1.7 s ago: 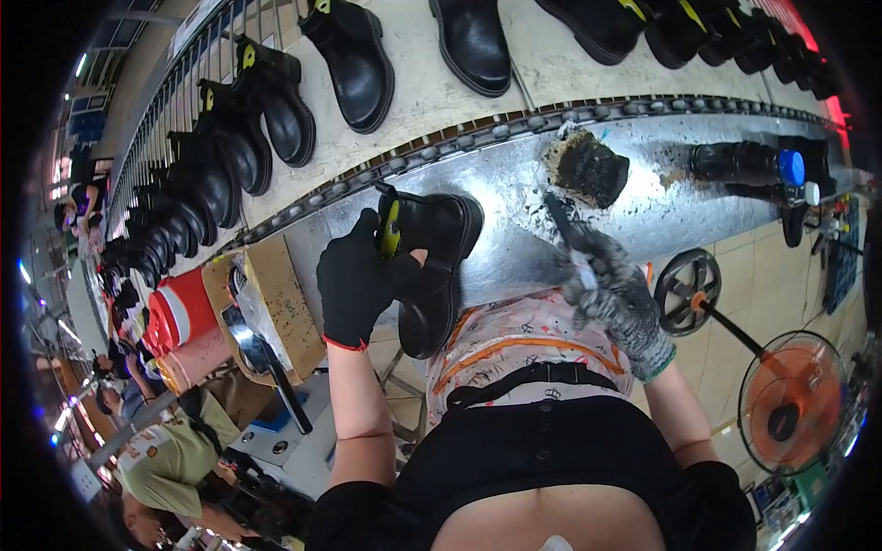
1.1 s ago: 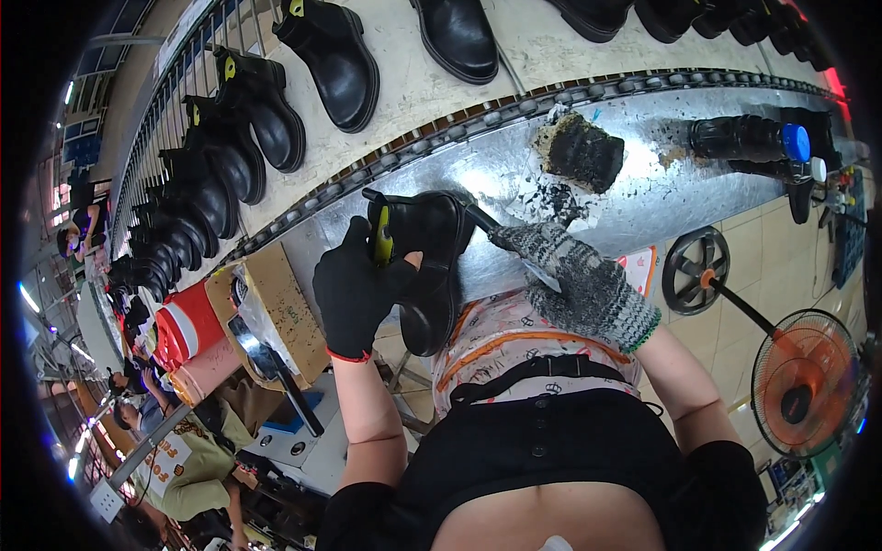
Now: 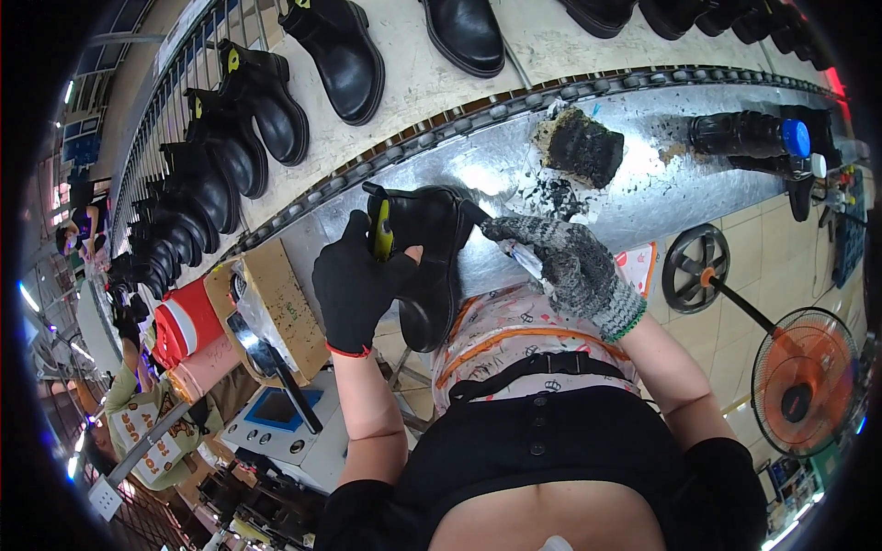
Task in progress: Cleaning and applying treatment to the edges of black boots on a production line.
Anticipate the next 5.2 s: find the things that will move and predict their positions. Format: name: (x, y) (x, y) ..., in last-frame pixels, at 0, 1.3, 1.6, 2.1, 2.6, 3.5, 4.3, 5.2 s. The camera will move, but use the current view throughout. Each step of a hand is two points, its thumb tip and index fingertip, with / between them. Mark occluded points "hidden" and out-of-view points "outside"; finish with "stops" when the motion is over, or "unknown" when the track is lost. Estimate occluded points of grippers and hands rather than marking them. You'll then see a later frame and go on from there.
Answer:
black-tipped syringe applicator: (510, 245) (509, 247) (509, 249) (595, 240) (621, 214) (613, 188) (609, 190) (606, 193)
black ankle boot: (427, 258) (427, 261) (426, 262) (418, 268) (384, 253) (388, 240) (375, 232) (375, 206)
left hand: (413, 250)/(371, 227) (418, 252)/(371, 225) (419, 251)/(369, 221) (401, 259)/(358, 229) (369, 287)/(321, 263) (351, 280)/(359, 272) (328, 276)/(339, 257) (341, 249)/(311, 220)
right hand: (523, 261)/(496, 229) (527, 252)/(495, 229) (526, 260)/(498, 234) (602, 256)/(597, 211) (598, 237)/(618, 199) (593, 204)/(597, 192) stops

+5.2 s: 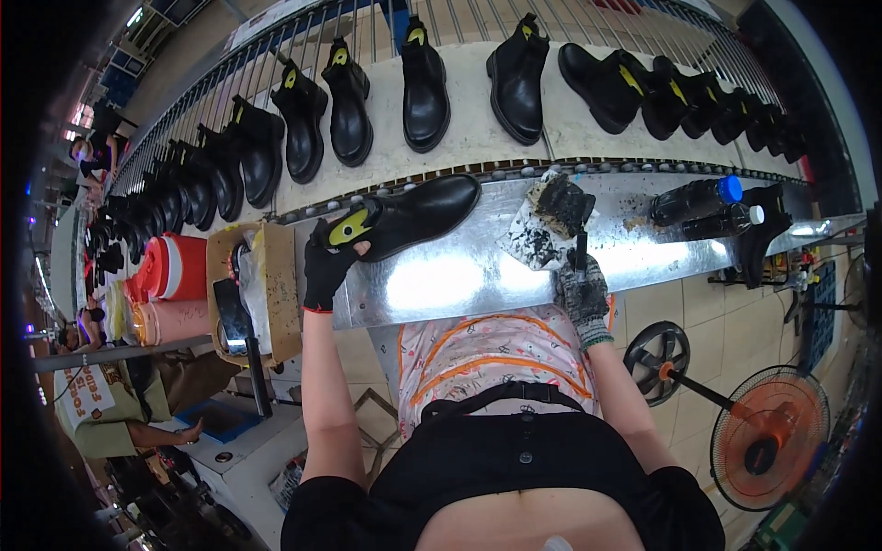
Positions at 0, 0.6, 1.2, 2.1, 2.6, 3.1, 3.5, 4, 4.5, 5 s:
black-tipped syringe applicator: (580, 255) (577, 260) (570, 262) (573, 268) (601, 247) (593, 67) (618, 64) (574, 278) (590, 237) (524, 238)
black ankle boot: (400, 220) (541, 101) (564, 75) (571, 78) (571, 78) (566, 69) (568, 77) stops
black ankle boot: (517, 83) (517, 83) (517, 83) (512, 83) (409, 218) (399, 233) (401, 241) (399, 255) (412, 254) (407, 255)
left hand: (360, 245)/(344, 213) (489, 62)/(487, 62) (576, 71)/(554, 54) (504, 82)/(492, 78) (417, 246)/(399, 218) (427, 255)/(387, 242) (424, 258)/(384, 237) (357, 150)/(402, 181) (305, 195)/(371, 246) (334, 186)/(403, 246)
right hand: (567, 268)/(571, 256) (570, 268)/(567, 259) (557, 270)/(563, 263) (558, 279)/(562, 267) (582, 253)/(591, 245) (581, 81)/(599, 68) (602, 80)/(617, 71) (574, 292)/(580, 269) (593, 268)/(595, 255) (565, 282)/(520, 243)

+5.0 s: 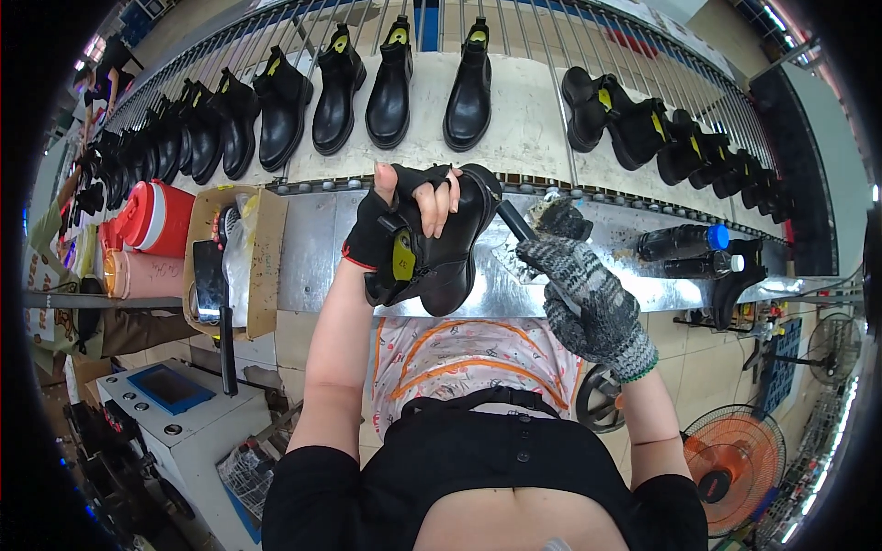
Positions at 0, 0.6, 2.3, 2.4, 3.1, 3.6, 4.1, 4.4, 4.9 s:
black-tipped syringe applicator: (535, 248) (530, 247) (472, 271) (471, 271) (499, 289) (512, 284) (528, 273) stops
black ankle boot: (438, 241) (440, 241) (389, 224) (389, 223) (387, 215) (405, 210) (411, 221) (418, 244) (442, 263)
left hand: (369, 160)/(418, 235) (370, 162)/(419, 237) (284, 158)/(330, 196) (283, 158)/(330, 195) (286, 145)/(335, 166) (347, 138)/(356, 144) (359, 180)/(321, 166) (382, 231)/(331, 217) (421, 293)/(368, 251)
right hand: (564, 295)/(532, 251) (553, 290)/(530, 243) (478, 299)/(465, 264) (479, 299)/(467, 263) (518, 293)/(498, 278) (581, 257)/(514, 266) (592, 255)/(531, 261) (576, 256)/(534, 256) (547, 274)/(530, 266)

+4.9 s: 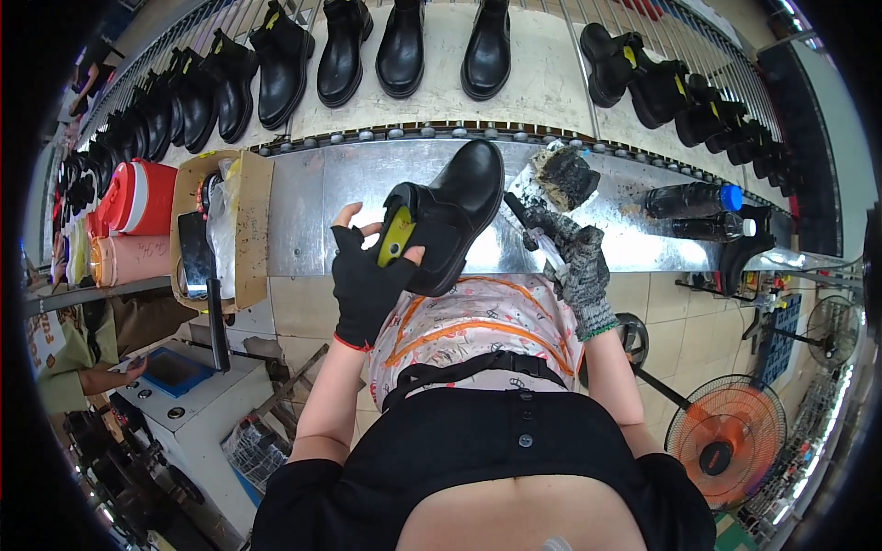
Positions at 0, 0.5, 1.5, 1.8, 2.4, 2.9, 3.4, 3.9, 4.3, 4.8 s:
black-tipped syringe applicator: (535, 230) (532, 263) (572, 306) (576, 307) (571, 230) (561, 238) (562, 236) (574, 226) (575, 239) (579, 237)
black ankle boot: (444, 218) (456, 223) (470, 207) (467, 202) (557, 68) (569, 52) stops
black ankle boot: (487, 48) (487, 48) (487, 48) (487, 48) (487, 48) (487, 48) (486, 62) (425, 173) (416, 200) (415, 187)
left hand: (420, 251)/(360, 208) (445, 281)/(427, 241) (449, 239)/(453, 220) (437, 230)/(452, 224) (533, 68)/(532, 67) (546, 25)/(524, 9) (501, 60)/(466, 47) (444, 192)/(403, 166) (434, 92)/(452, 113) (324, 171)/(403, 177)
right hand: (558, 230)/(538, 220) (558, 263)/(532, 250) (584, 339)/(574, 311) (597, 339)/(582, 309) (572, 237)/(563, 219) (562, 241)/(553, 234) (551, 244)/(550, 233) (566, 237)/(564, 219) (564, 256)/(584, 227) (578, 254)/(581, 247)

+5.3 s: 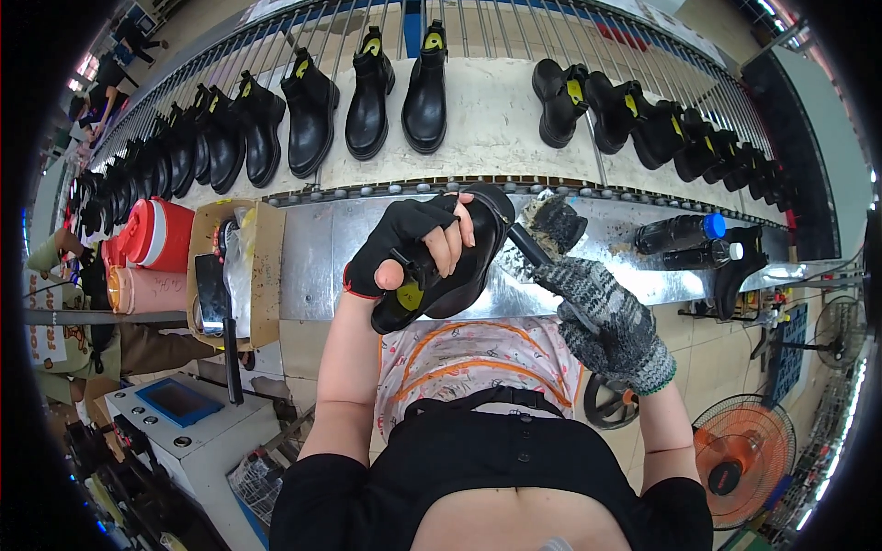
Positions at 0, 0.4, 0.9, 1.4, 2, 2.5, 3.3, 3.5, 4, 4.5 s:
black-tipped syringe applicator: (549, 270) (548, 272) (531, 265) (485, 271) (489, 286) (502, 289) (521, 266) (521, 268) (512, 281) (519, 306)
black ankle boot: (452, 262) (454, 261) (435, 250) (397, 227) (385, 221) (392, 220) (427, 249) (437, 257) (447, 262) (443, 264)
left hand: (368, 294)/(436, 272) (370, 303)/(437, 278) (330, 260)/(410, 255) (278, 197)/(354, 208) (276, 164)/(330, 175) (316, 165)/(334, 160) (406, 254)/(351, 239) (422, 271)/(365, 253) (428, 301)/(390, 277) (421, 330)/(406, 291)
right hand: (570, 318)/(547, 276) (565, 324)/(549, 274) (548, 305)/(530, 273) (496, 306)/(486, 273) (504, 294)/(485, 284) (552, 263)/(504, 276) (555, 254)/(523, 253) (540, 260)/(520, 256) (522, 287)/(512, 273) (540, 300)/(513, 296)

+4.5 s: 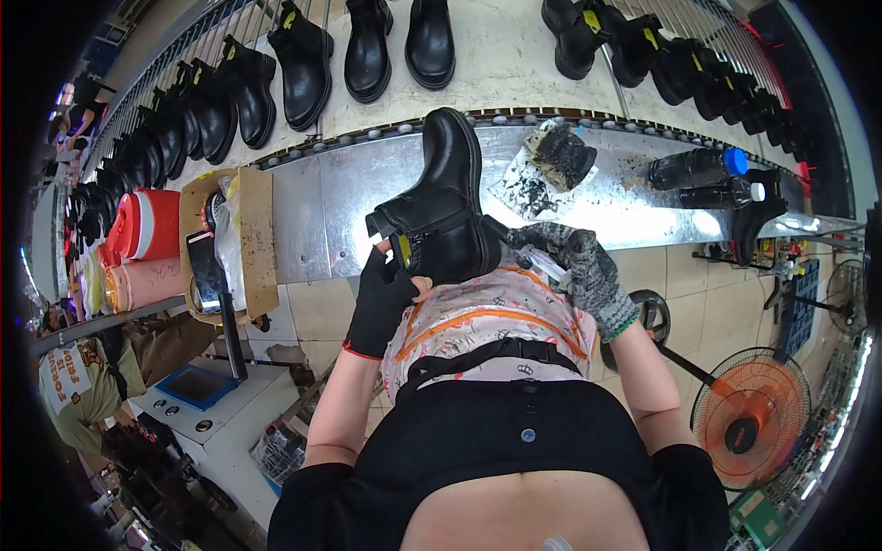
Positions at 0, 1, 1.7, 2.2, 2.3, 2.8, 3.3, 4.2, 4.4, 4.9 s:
black-tipped syringe applicator: (526, 249) (561, 281) (580, 223) (561, 199) (563, 208) (554, 217) (564, 219) (587, 223) (606, 205) (578, 199)
black ankle boot: (441, 207) (449, 189) (460, 155) (513, 30) (528, 34) (526, 42) hidden hidden hidden hidden
black ankle boot: (430, 40) (430, 40) (430, 40) (430, 40) (430, 40) (435, 24) (432, 99) (415, 193) (426, 184) (449, 195)
left hand: (421, 281)/(403, 240) (439, 243)/(440, 219) (430, 210)/(433, 177) (527, 29)/(496, 17) (552, 41)/(512, 11) (461, 58)/(417, 28) (448, 141)/(416, 114) (411, 79)/(442, 125) (353, 89)/(400, 156) (375, 113)/(429, 192)
right hand: (550, 242)/(520, 238) (580, 324)/(560, 284) (566, 242)/(573, 213) (561, 208)/(548, 209) (559, 213)/(548, 213) (544, 231)/(543, 223) (562, 217)/(564, 204) (586, 237)/(604, 212) (600, 226)/(611, 213) (593, 248)/(581, 200)

